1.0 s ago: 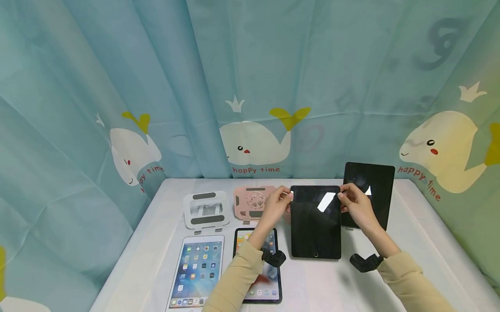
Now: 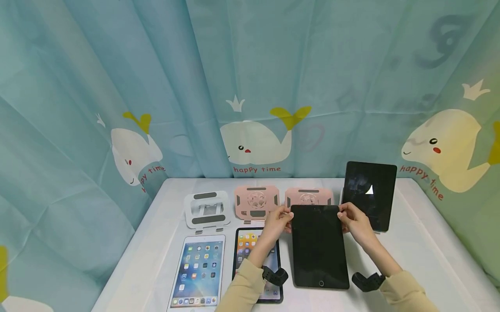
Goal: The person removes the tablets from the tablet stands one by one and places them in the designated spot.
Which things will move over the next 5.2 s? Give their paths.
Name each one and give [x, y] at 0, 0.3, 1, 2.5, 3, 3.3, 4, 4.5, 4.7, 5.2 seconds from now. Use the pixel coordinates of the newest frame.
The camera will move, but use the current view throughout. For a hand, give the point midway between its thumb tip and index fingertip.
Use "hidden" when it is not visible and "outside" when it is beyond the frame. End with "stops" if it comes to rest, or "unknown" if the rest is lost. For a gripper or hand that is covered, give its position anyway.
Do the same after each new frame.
black tablet: [319, 245] [319, 253] [320, 264] [319, 271] stops
left hand: [294, 214] [294, 221] [294, 233] [290, 238] [289, 239] [289, 238] [298, 226] [310, 214] [314, 209] [325, 198]
right hand: [339, 212] [338, 219] [338, 231] [336, 238] [336, 238] [337, 238] [348, 236] [367, 229] [376, 222] [392, 203]

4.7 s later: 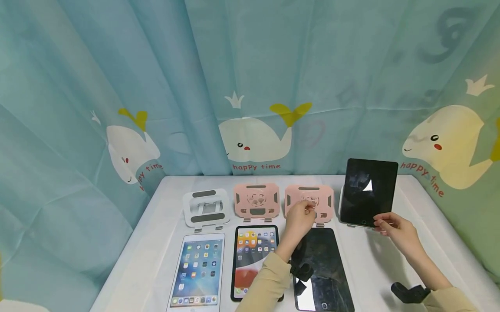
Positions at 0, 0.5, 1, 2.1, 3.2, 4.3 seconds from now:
left hand: [315, 207] [325, 196] [332, 185] [347, 166] [349, 167] [351, 169]
right hand: [377, 220] [393, 201] [398, 188] [399, 169] [398, 170] [402, 169]

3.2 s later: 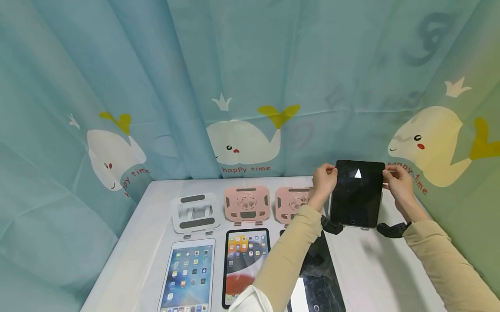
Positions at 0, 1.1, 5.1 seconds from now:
black tablet: [357, 193] [361, 194] [376, 269]
left hand: [338, 168] [340, 169] [341, 247]

